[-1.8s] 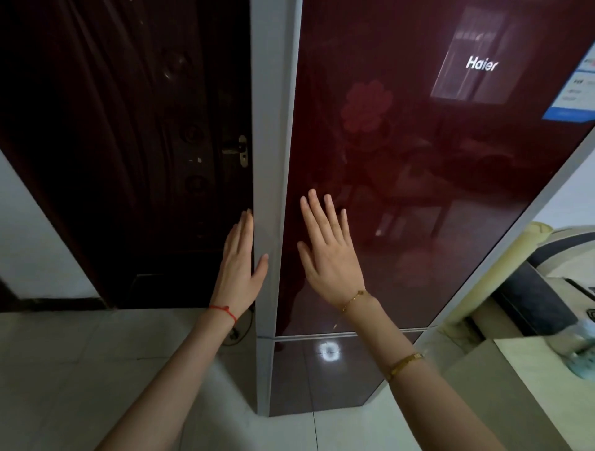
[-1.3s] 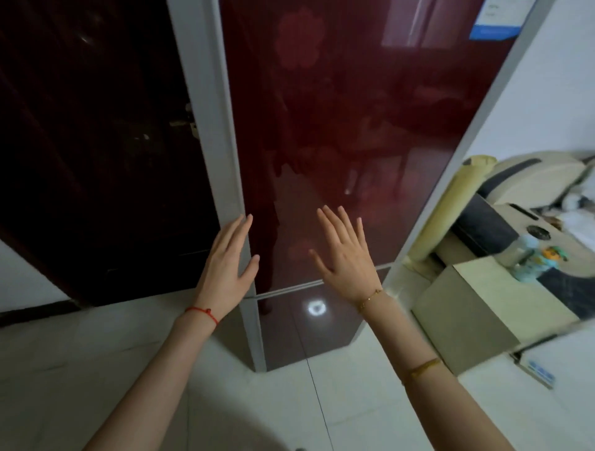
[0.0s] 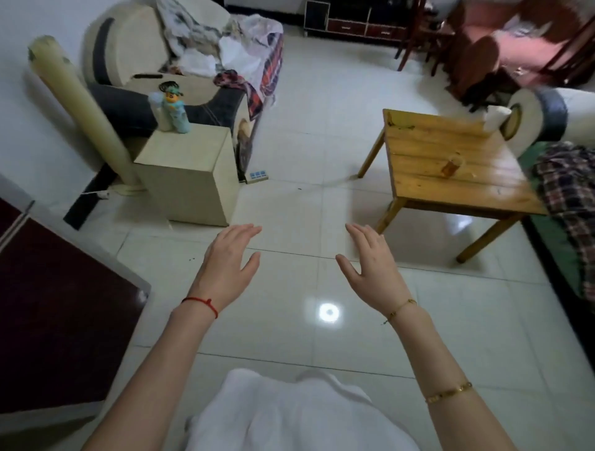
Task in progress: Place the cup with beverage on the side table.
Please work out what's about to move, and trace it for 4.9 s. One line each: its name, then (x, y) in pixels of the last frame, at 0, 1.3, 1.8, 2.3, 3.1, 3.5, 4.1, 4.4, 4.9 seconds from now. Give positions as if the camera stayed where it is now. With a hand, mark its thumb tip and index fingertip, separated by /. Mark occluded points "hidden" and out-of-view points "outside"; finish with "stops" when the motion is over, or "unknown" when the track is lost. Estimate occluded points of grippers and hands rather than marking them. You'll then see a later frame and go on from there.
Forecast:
clear plastic cup of amber drink: (453, 166) (453, 166) (453, 166) (453, 166) (453, 166) (456, 163) (479, 137) (488, 132) (468, 129)
left hand: (255, 252)/(258, 227) (488, 134)/(492, 123) (504, 119)/(503, 108) (497, 127)/(487, 117) (461, 168)/(447, 158) (467, 162)/(455, 157) (489, 139)/(480, 128) (502, 133)/(488, 122) (485, 128)/(465, 119)
right hand: (339, 253)/(349, 224) (528, 155)/(538, 146) (539, 134)/(542, 127) (538, 132)/(529, 134) (469, 168)/(461, 169) (463, 168)/(456, 170) (482, 147)/(474, 151) (494, 139)/(486, 142) (472, 135)/(465, 140)

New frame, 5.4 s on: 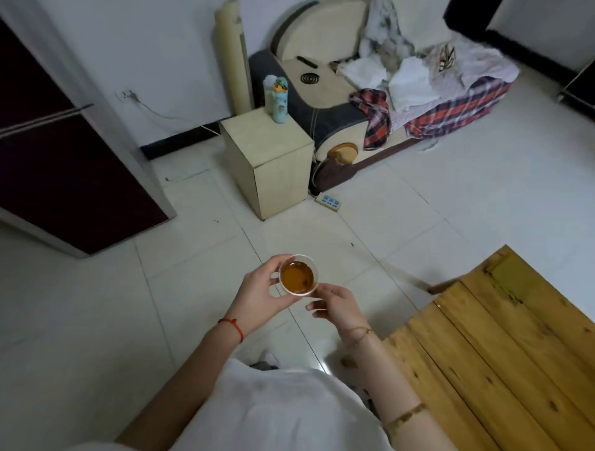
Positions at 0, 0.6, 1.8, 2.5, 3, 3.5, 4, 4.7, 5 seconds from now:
clear plastic cup of amber drink: (298, 275) (229, 179) (238, 60) (240, 67) (253, 92) (258, 121) (260, 127) stops
left hand: (304, 295)/(298, 259) (237, 191)/(227, 167) (237, 67)/(242, 53) (235, 70)/(245, 63) (249, 95)/(258, 90) (255, 124)/(263, 118) (256, 131)/(264, 124) (247, 98)/(258, 94) (245, 75)/(257, 71)
right hand: (318, 292)/(304, 291) (253, 195)/(240, 197) (251, 81)/(246, 82) (245, 84)/(246, 87) (255, 107)/(255, 106) (259, 136)/(259, 136) (260, 139)/(261, 139) (263, 115)/(271, 122) (257, 93)/(269, 100)

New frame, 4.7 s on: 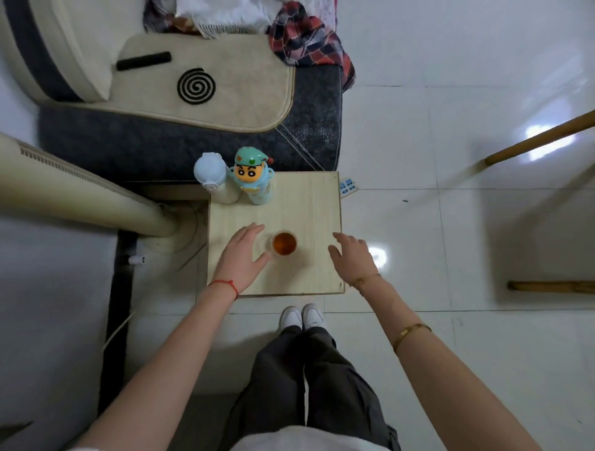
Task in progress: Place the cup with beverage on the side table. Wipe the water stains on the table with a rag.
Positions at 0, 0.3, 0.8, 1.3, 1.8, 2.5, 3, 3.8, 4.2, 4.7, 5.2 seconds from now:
left hand: (268, 252)/(262, 224) (282, 253)/(280, 217) (395, 308)/(403, 259) outside outside outside outside outside outside outside outside
right hand: (331, 247)/(335, 235) (371, 262)/(379, 238) (551, 371)/(570, 333) outside outside outside outside outside outside outside outside

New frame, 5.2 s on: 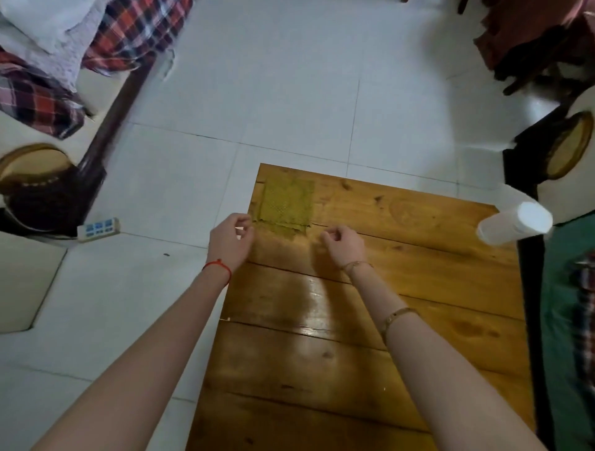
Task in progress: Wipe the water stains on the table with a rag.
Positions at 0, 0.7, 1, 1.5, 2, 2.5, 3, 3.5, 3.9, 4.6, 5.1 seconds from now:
folded yellow-green rag: (285, 204) (288, 201) (290, 211) (337, 268) (412, 316) (445, 367) (443, 365) (440, 391) outside (413, 419) (413, 407)
left hand: (251, 226)/(249, 218) (269, 209)/(261, 208) (273, 224)/(265, 222) (327, 292)/(316, 275) (332, 349)/(332, 323) (346, 408)/(347, 376) (349, 409)/(349, 377) (350, 410)/(347, 377) (349, 408)/(347, 378) (346, 408)/(346, 378) (311, 383)/(312, 354)
right hand: (323, 233)/(325, 234) (302, 217)/(306, 221) (306, 220)/(311, 226) (352, 266)/(361, 269) (439, 332)/(443, 330) (482, 398)/(485, 391) (442, 376)/(449, 350) (423, 402)/(430, 374) outside/(416, 443) (394, 431)/(400, 400) (392, 417)/(399, 388)

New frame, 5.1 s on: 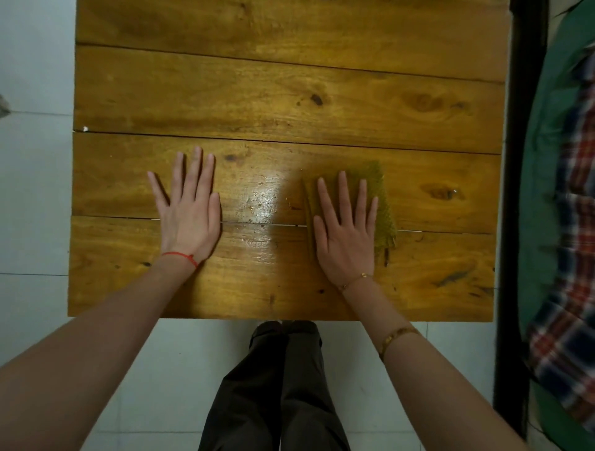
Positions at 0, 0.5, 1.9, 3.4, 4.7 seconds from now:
folded yellow-green rag: (350, 206) (301, 196) (327, 103) (319, 234) (306, 141)
left hand: (213, 193)/(206, 155) (212, 191)/(206, 155) (213, 193)/(207, 157) (211, 191)/(208, 157) (202, 151)/(195, 115)
right hand: (320, 217)/(329, 183) (274, 208)/(280, 173) (300, 99)/(318, 67) (293, 240)/(306, 205) (278, 149)/(288, 114)

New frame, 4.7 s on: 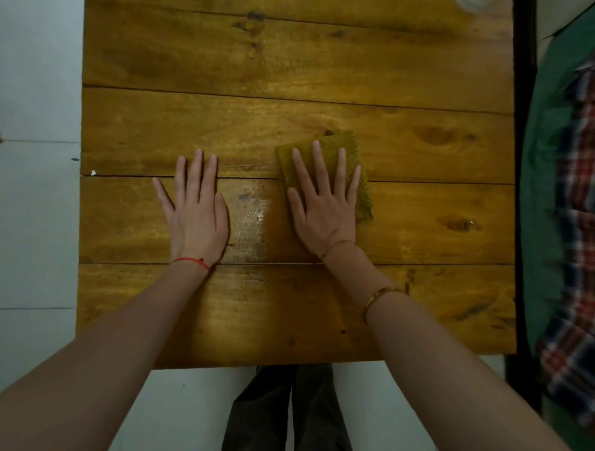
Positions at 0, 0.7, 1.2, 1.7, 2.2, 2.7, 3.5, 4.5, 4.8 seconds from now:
folded yellow-green rag: (323, 179) (340, 137) (312, 168) (285, 207) (397, 246) (279, 281) (283, 297) (226, 170) (153, 22)
left hand: (215, 193)/(208, 156) (216, 193)/(209, 156) (217, 192)/(209, 157) (215, 214)/(213, 181) (226, 270)/(221, 235) (220, 307)/(213, 283) (264, 323)/(254, 329) (190, 183)/(190, 152) (117, 44)/(114, 11)
right hand: (294, 188)/(303, 152) (315, 137)/(329, 103) (291, 172)/(300, 138) (256, 217)/(263, 179) (374, 237)/(400, 211) (257, 299)/(251, 261) (319, 304)/(322, 311) (267, 180)/(254, 159) (189, 36)/(179, 12)

